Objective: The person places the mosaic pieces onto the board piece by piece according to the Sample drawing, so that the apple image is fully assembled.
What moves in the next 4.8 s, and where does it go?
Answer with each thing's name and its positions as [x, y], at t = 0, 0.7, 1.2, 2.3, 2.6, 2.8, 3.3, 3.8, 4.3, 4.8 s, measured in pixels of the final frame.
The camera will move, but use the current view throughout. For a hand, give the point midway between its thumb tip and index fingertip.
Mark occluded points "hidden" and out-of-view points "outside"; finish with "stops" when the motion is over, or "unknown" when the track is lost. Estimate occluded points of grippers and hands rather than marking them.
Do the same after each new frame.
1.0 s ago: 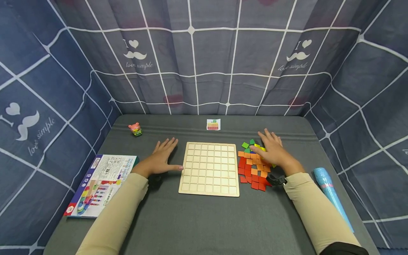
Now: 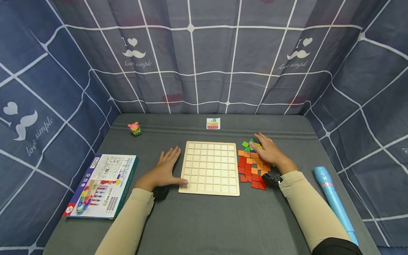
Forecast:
left hand: [182, 166] [184, 174] [186, 177] stops
right hand: [252, 139] [250, 143] [250, 147] [248, 150] [247, 150] [247, 150] [247, 151] [245, 149] stops

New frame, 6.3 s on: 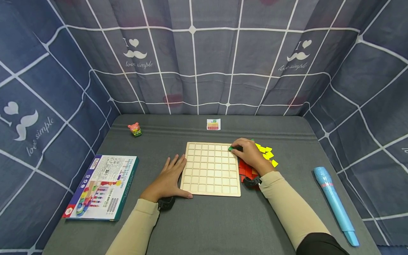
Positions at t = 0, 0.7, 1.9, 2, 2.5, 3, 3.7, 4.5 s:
dark green mosaic piece: [231, 149] [225, 149] [213, 148] stops
right hand: [230, 149] [223, 149] [212, 149] [212, 149] [210, 148] [211, 148] [230, 146] [242, 145]

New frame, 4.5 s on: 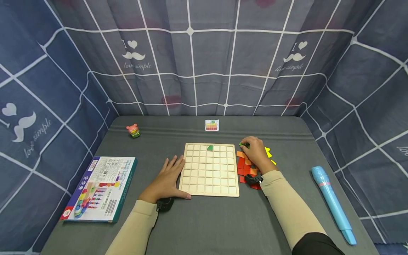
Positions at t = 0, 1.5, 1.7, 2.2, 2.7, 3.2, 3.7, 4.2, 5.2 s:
light green square mosaic piece: [242, 145] [222, 148] [220, 148] stops
right hand: [240, 146] [220, 149] [217, 149] [215, 150] [214, 150] [215, 148] [241, 134] [250, 138] [251, 148]

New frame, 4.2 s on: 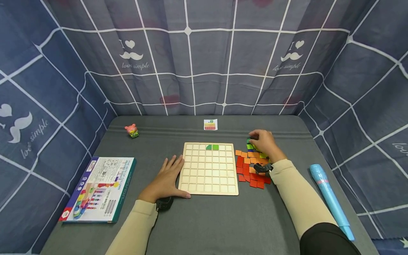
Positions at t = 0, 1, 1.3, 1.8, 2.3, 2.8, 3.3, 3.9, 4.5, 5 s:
light green square mosaic piece: [249, 147] [249, 147] [249, 147] [249, 146] [248, 145] [245, 144] [233, 146] [216, 150] [209, 153] [208, 153]
right hand: [249, 138] [250, 147] [249, 148] [250, 146] [249, 146] [245, 145] [233, 147] [215, 151] [207, 154] [207, 154]

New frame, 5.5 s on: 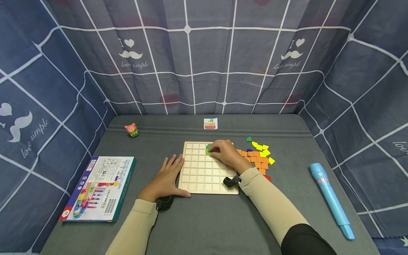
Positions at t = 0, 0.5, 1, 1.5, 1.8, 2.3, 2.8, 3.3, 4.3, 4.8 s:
dark green mosaic piece: [249, 139] [249, 139] [249, 139] [249, 140] [249, 140] [248, 142] [247, 140] [240, 142] [225, 147] [218, 150]
right hand: [207, 154] [216, 147] [239, 140] [247, 140] [248, 140] [246, 142] [245, 140] [239, 141] [225, 145] [217, 148]

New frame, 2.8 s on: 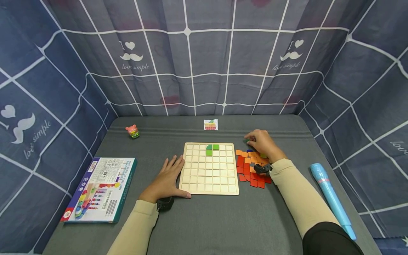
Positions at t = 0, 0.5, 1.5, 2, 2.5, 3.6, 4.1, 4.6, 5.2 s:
dark green mosaic piece: [247, 140] [241, 143] [225, 148] [218, 151] stops
right hand: [245, 141] [239, 142] [225, 146] [218, 149] [214, 151] [218, 148] [235, 141] [247, 145] [247, 151]

